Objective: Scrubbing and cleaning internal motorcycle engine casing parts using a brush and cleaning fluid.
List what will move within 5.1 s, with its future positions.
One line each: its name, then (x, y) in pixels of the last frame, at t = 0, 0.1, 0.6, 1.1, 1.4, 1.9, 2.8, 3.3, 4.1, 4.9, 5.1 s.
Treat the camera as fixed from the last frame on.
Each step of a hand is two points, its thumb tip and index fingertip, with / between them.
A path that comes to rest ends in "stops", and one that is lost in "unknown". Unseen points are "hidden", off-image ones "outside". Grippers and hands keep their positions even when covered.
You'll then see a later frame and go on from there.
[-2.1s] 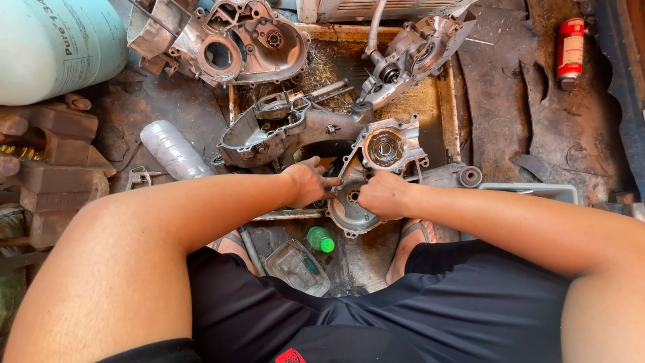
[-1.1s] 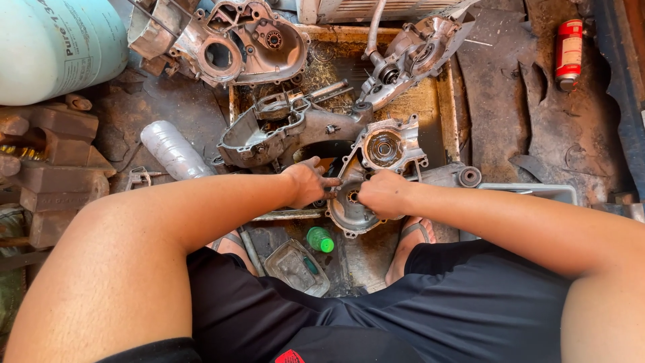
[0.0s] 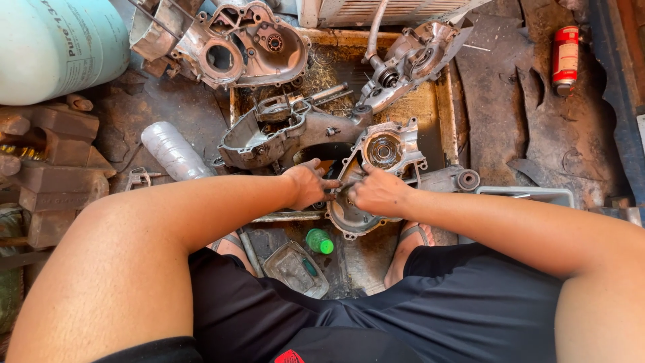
right hand: (364, 197)/(362, 199) (372, 197)/(378, 204) (376, 201)/(377, 204) (370, 205)/(373, 203) (367, 199)/(365, 197) (364, 192)/(365, 194) (366, 203)/(371, 203) (367, 195)/(370, 196) (371, 191)/(374, 195) (371, 204)/(372, 204) (370, 195)/(373, 199)

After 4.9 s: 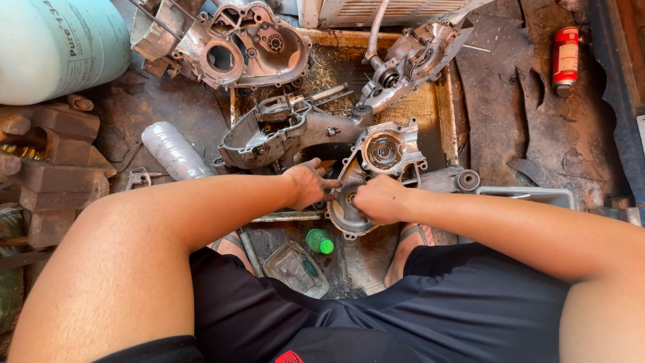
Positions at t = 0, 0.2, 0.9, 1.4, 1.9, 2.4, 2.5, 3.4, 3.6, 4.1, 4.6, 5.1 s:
right hand: (372, 205)/(373, 205) (371, 196)/(374, 199) (369, 193)/(372, 198) (370, 194)/(374, 202) (374, 200)/(370, 196) (371, 207)/(370, 207) (373, 205)/(374, 206) (373, 205)/(371, 200) (378, 210)/(379, 204) (377, 207)/(377, 199) (366, 194)/(371, 197) (367, 189)/(372, 196)

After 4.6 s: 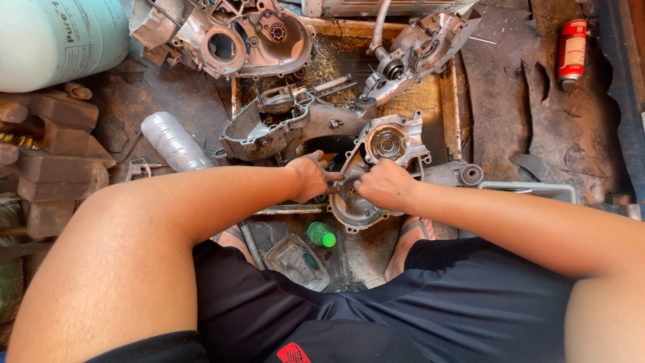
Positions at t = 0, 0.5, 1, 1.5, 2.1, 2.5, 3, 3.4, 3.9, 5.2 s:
right hand: (369, 187)/(374, 191) (371, 182)/(375, 190) (374, 179)/(377, 185) (369, 183)/(374, 187) (374, 181)/(380, 187) (375, 193)/(379, 196) (382, 192)/(386, 196) (374, 181)/(380, 188) (374, 184)/(378, 191) (377, 198)/(383, 199)

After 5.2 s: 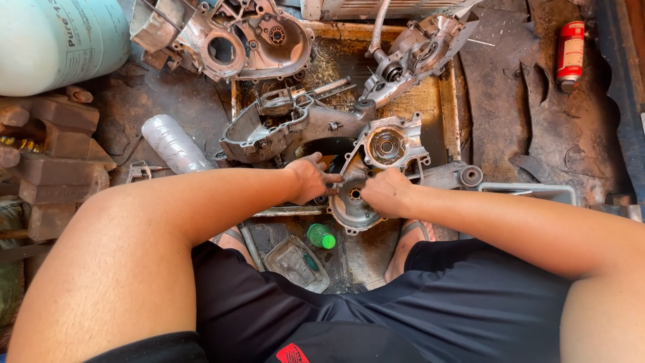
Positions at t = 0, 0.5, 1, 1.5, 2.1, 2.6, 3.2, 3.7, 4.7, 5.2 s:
green plastic bottle: (321, 236) (321, 236) (321, 236) (321, 236) (324, 237) (458, 170) (449, 173) (457, 166) (337, 246) (339, 253)
small dark scrubbing pad: hidden hidden hidden (327, 174) (319, 160) (328, 170) (327, 169) (325, 168) (329, 161) (348, 168)
left hand: (307, 193)/(334, 193) (307, 192)/(334, 193) (361, 198)/(360, 172) (343, 188)/(341, 191) (339, 171)/(335, 182) (340, 180)/(335, 190) (340, 177)/(333, 189) (338, 175)/(330, 186) (344, 171)/(333, 183) (359, 190)/(345, 186)
right hand: (376, 200)/(382, 201) (376, 196)/(382, 199) (370, 178)/(378, 171) (356, 260)/(330, 233) (310, 231)/(314, 212) (396, 197)/(396, 193) (386, 184)/(389, 183) (392, 196)/(393, 194) (360, 254)/(341, 252) (351, 182)/(341, 154)

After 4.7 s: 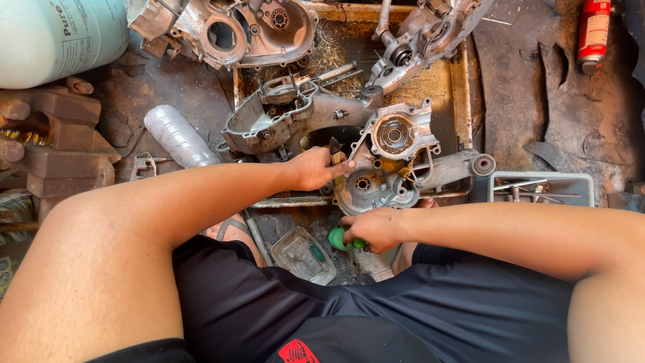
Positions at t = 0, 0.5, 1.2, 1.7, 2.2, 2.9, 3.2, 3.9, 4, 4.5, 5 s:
small dark scrubbing pad: (336, 152) (355, 159) hidden hidden (372, 193) (365, 188) (366, 188) (358, 177) stops
left hand: (351, 162)/(339, 175) (367, 182)/(352, 178) (308, 188)/(341, 181) stops
right hand: (368, 247)/(348, 245) (358, 175)/(348, 145) (377, 193)/(378, 187) (375, 191)/(379, 188) (372, 202)/(385, 195) (362, 198)/(364, 189) (368, 201)/(369, 191) (364, 185)/(361, 182) (360, 185)/(359, 182) (365, 176)/(358, 174) (364, 182)/(358, 181)

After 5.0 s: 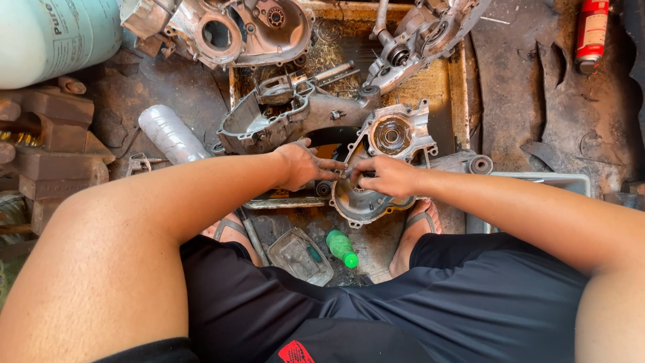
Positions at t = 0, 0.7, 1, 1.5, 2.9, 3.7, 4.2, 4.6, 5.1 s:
small dark scrubbing pad: (354, 178) (367, 182) (373, 184) (366, 192) hidden hidden hidden hidden hidden
left hand: (303, 185)/(339, 177) (303, 184)/(338, 177) (302, 185)/(339, 177) (302, 185)/(337, 178) (300, 183)/(337, 177) (319, 188)/(340, 179) (303, 183)/(345, 177) (304, 190)/(339, 185) (305, 190)/(338, 185)
right hand: (358, 182)/(353, 182) (375, 178)/(372, 178) (376, 191)/(375, 192) (379, 198)/(375, 194) (381, 178)/(382, 178) (371, 193)/(368, 183) (391, 193)/(375, 185) (381, 189)/(370, 186) (383, 197)/(368, 186)

